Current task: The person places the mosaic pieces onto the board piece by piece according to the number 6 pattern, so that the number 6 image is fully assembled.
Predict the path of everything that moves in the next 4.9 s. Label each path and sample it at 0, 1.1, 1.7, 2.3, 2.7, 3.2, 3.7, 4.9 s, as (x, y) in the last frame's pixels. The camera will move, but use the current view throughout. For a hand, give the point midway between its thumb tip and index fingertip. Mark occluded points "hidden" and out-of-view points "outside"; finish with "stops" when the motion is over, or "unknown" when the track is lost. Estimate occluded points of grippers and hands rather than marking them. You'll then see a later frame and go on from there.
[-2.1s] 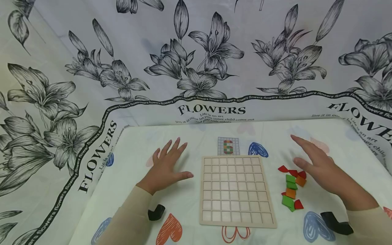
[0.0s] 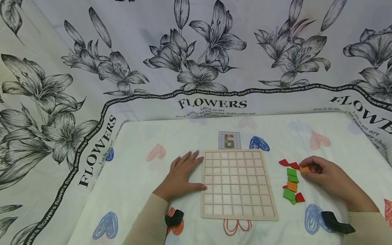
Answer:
orange square tile: (305, 169) (298, 164) (279, 168) (262, 169) (251, 162) (238, 158) (233, 162) (232, 162)
right hand: (297, 170) (296, 162) (277, 167) (260, 168) (248, 161) (236, 157) (230, 160) (228, 160)

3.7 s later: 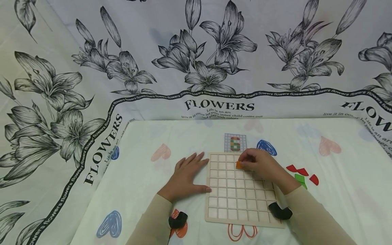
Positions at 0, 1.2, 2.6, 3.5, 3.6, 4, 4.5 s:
right hand: (236, 163) (234, 164) (255, 146) (290, 143) (292, 144) (296, 148) (288, 161)

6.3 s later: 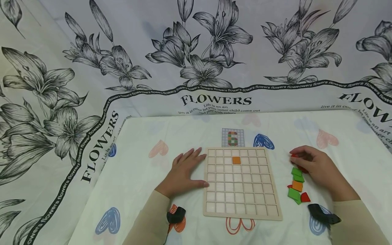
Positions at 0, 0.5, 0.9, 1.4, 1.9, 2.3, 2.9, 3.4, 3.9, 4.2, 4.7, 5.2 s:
red quarter-circle tile: (295, 155) (291, 160) (290, 159) (286, 158) (280, 159) (273, 160) (257, 161) (246, 160) (235, 159) (229, 159) stops
right hand: (287, 156) (288, 156) (288, 155) (283, 154) (278, 155) (270, 157) (256, 157) (243, 157) (232, 157) (226, 157) stops

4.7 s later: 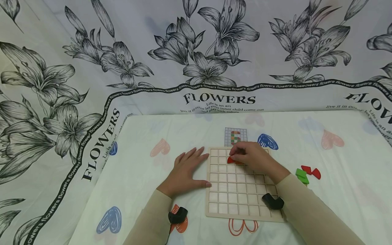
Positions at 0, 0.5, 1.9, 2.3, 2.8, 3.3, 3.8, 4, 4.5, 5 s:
right hand: (227, 158) (227, 159) (229, 146) (237, 144) (249, 146) (261, 147) (276, 145) (282, 145) (293, 147) (302, 151)

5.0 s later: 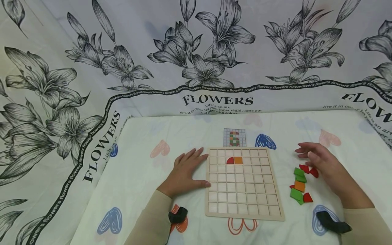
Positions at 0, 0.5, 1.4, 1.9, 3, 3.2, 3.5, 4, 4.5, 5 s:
green square tile: (299, 171) (299, 171) (301, 166) (304, 163) (300, 153) (295, 153) (287, 154) (275, 154) (256, 158) (241, 160)
right hand: (299, 150) (292, 162) (295, 166) (298, 163) (295, 152) (292, 151) (285, 152) (272, 152) (254, 157) (239, 159)

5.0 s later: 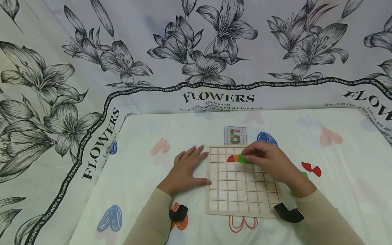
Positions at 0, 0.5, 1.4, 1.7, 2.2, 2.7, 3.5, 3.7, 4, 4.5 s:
green square tile: (243, 159) (234, 161) (231, 166) stops
right hand: (240, 158) (232, 160) (229, 165) (229, 164) (228, 161) (231, 153) (243, 148) (247, 148) (256, 149) (268, 152)

